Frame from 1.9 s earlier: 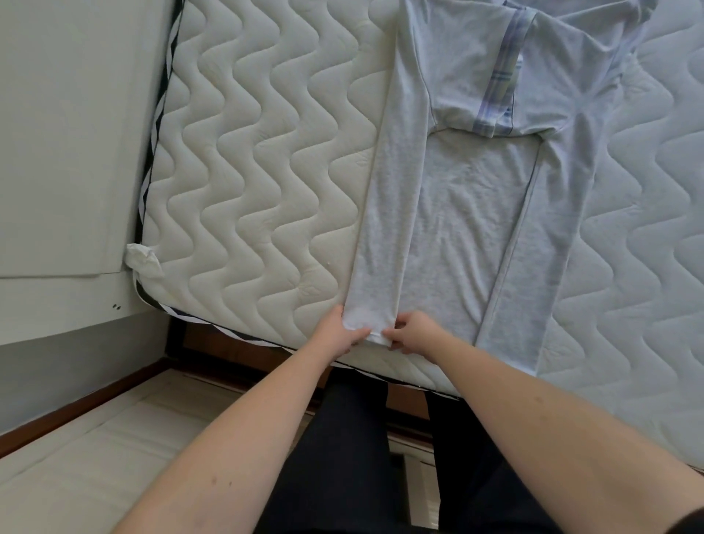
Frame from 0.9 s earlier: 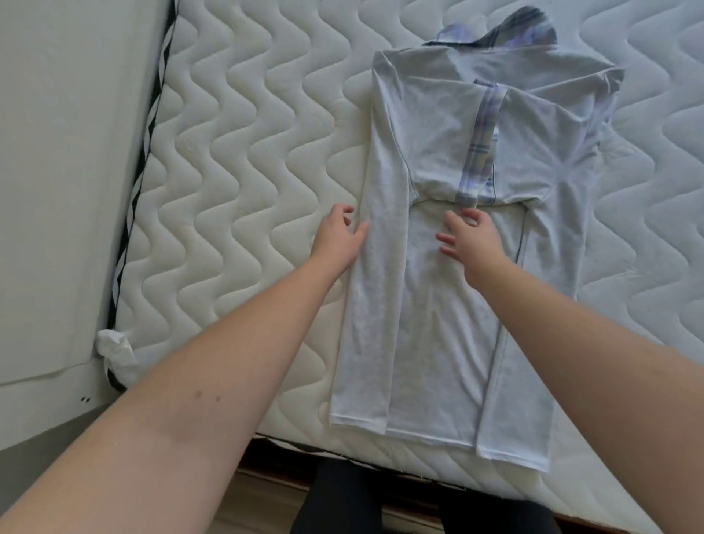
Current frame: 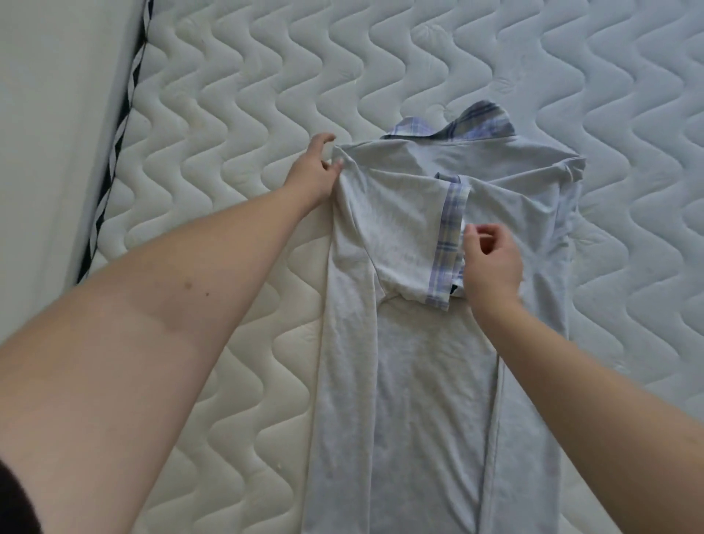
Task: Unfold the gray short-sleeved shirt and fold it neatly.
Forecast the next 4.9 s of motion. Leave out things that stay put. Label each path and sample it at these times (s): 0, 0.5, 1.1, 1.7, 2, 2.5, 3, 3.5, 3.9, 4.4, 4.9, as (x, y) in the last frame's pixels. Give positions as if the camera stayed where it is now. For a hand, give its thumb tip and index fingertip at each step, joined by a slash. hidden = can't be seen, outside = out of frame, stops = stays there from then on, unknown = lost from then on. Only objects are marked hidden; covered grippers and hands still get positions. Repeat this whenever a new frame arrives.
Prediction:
gray short-sleeved shirt with plaid collar: (445, 328) (446, 317) (448, 316) (447, 311) (448, 312) (448, 311) stops
left hand: (340, 159)/(334, 144) (336, 158)/(350, 152) (344, 170)/(339, 164) (346, 160)/(327, 158) (332, 159)/(326, 160) (335, 153)/(335, 153) (351, 168)/(340, 156) (346, 156)/(341, 158) (347, 134)/(345, 139) (341, 173)/(337, 168) (332, 143)/(337, 156)
right hand: (468, 224)/(466, 234) (454, 215)/(452, 203) (444, 212)/(440, 205) (442, 218)/(441, 218) (441, 220)/(440, 220) (448, 217)/(446, 218) (452, 219)/(450, 220) (450, 219)/(448, 220) (456, 219)/(456, 219) (454, 220)/(455, 219) (456, 213)/(455, 208)

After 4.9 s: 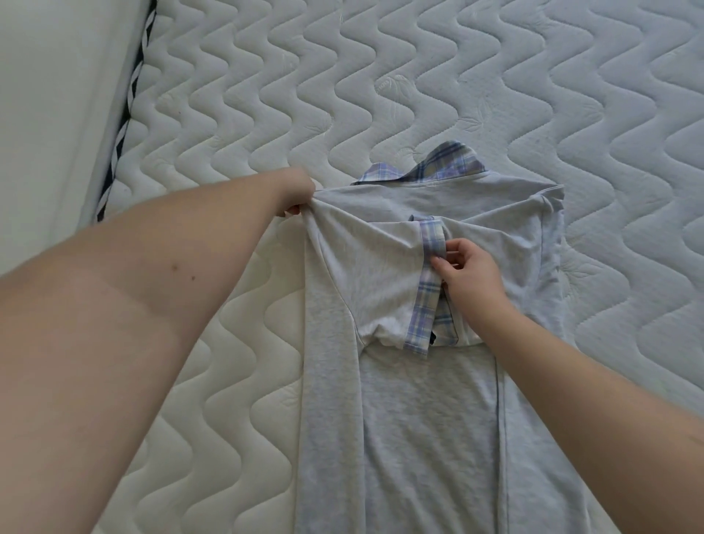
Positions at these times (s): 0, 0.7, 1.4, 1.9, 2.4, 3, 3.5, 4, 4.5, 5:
gray short-sleeved shirt with plaid collar: (432, 359) (434, 358) (433, 387) (431, 402) (431, 389) (434, 397) (433, 402) (434, 406) (442, 417) (434, 407)
left hand: (302, 195)/(308, 207) (312, 207)/(314, 206) (367, 322)/(355, 280) (361, 504)/(344, 450) outside outside outside outside outside outside
right hand: (433, 255)/(432, 250) (437, 214)/(442, 219) (437, 318)/(444, 306) (501, 508)/(514, 452) outside outside outside outside outside outside

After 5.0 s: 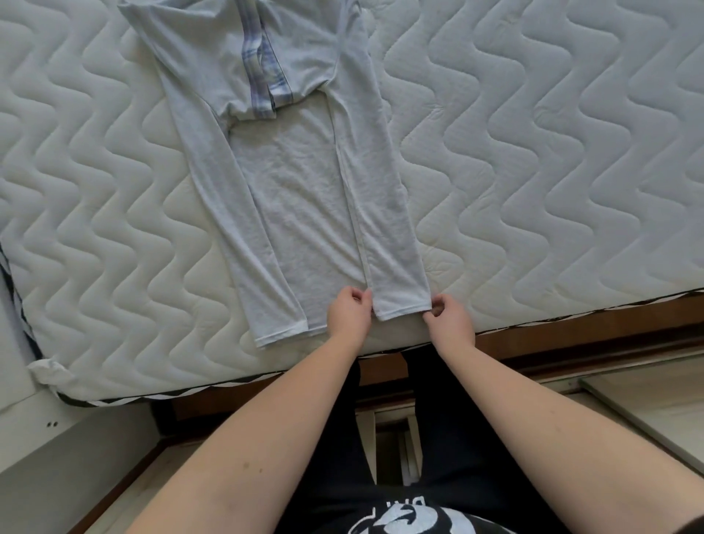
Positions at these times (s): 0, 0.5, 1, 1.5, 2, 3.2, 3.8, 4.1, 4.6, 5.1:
gray short-sleeved shirt with plaid collar: (288, 152) (288, 154) (283, 157) (280, 156) (280, 153) (268, 142) (268, 139) (266, 136) (279, 126) (278, 117)
left hand: (366, 288)/(364, 300) (275, 321)/(248, 317) (259, 337)/(255, 336) (256, 336)/(247, 330) (285, 320)/(287, 320) (226, 175)/(202, 142) (212, 152)/(201, 127) (146, 79)/(138, 44) (129, 24)/(150, 18) outside/(138, 12)
right hand: (425, 311)/(426, 304) (406, 282)/(420, 276) (398, 296)/(410, 284) (405, 301)/(421, 289) (374, 259)/(388, 238) (245, 103)/(254, 110) (230, 121)/(246, 145) (191, 74)/(204, 101) (246, 17)/(261, 13) outside

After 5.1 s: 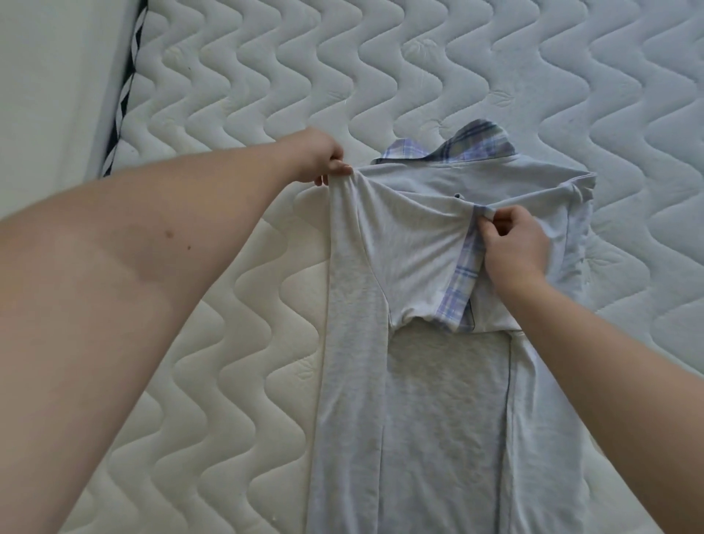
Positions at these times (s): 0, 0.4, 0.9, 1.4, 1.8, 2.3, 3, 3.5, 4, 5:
gray short-sleeved shirt with plaid collar: (453, 347) (454, 347) (447, 346) (446, 346) (450, 350) (449, 386) (445, 364) (450, 382) (460, 421) outside
left hand: (350, 166)/(331, 178) (364, 172)/(345, 157) (520, 205)/(504, 192) (531, 197)/(505, 195) (551, 183)/(531, 174) (424, 382)/(414, 338) outside outside outside outside
right hand: (485, 217)/(487, 219) (464, 236)/(476, 228) (528, 249)/(527, 238) (566, 263)/(576, 261) (565, 287)/(576, 295) (547, 430)/(567, 438) outside outside outside outside

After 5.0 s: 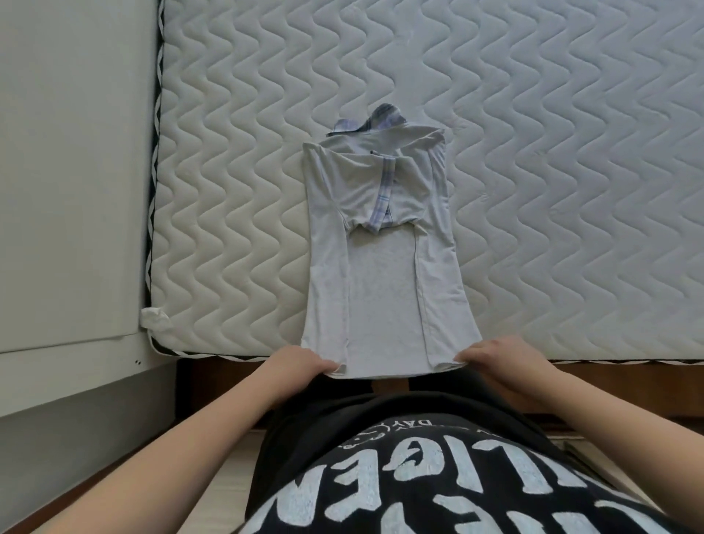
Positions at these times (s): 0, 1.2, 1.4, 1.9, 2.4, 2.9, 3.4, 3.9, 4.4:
gray short-sleeved shirt with plaid collar: (384, 248) (375, 183) (375, 180) (378, 192) (378, 188) (382, 47) (379, 118) (382, 175) (381, 175)
left hand: (318, 364)/(342, 359) (308, 141)/(324, 142) (315, 128)/(329, 129) (340, 139)/(323, 139) (330, 147)/(331, 141) (324, 22)/(319, 14) (332, 158)/(331, 152) (338, 256)/(341, 235) (378, 245)/(375, 229)
right hand: (464, 364)/(451, 359) (429, 123)/(426, 125) (425, 110)/(423, 111) (400, 132)/(406, 122) (406, 135)/(414, 129) (445, 16)/(463, 7) (441, 151)/(438, 148) (434, 248)/(424, 230) (403, 231)/(403, 214)

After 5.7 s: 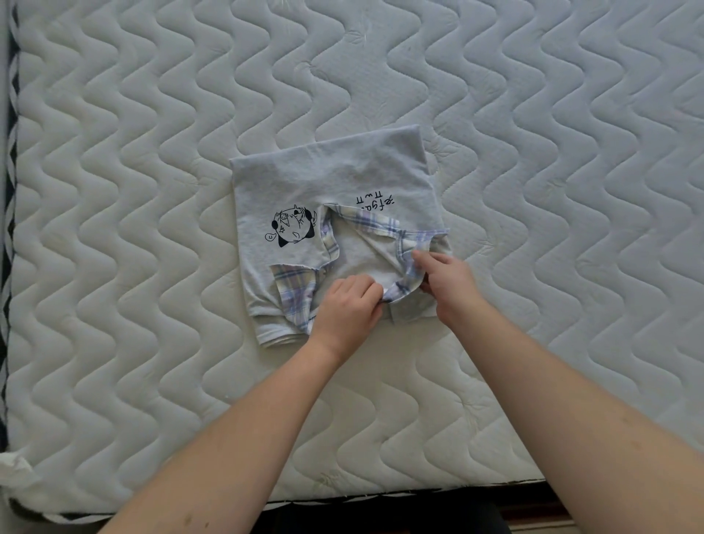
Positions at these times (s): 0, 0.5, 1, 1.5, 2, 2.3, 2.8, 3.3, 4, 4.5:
left hand: (374, 299)/(372, 303) (377, 312)/(385, 295) (388, 326)/(404, 306) (309, 286)/(302, 257) (325, 285)/(333, 266) (317, 296)/(320, 269) (300, 258)/(306, 272) (334, 283)/(326, 275) (376, 271)/(360, 255) (358, 256)/(345, 274)
right hand: (412, 251)/(408, 260) (444, 263)/(428, 260) (429, 255)/(421, 254) (398, 246)/(391, 256) (369, 285)/(357, 277) (362, 287)/(357, 278) (384, 274)/(382, 279) (368, 262)/(372, 264) (402, 288)/(410, 285) (404, 299)/(422, 310)

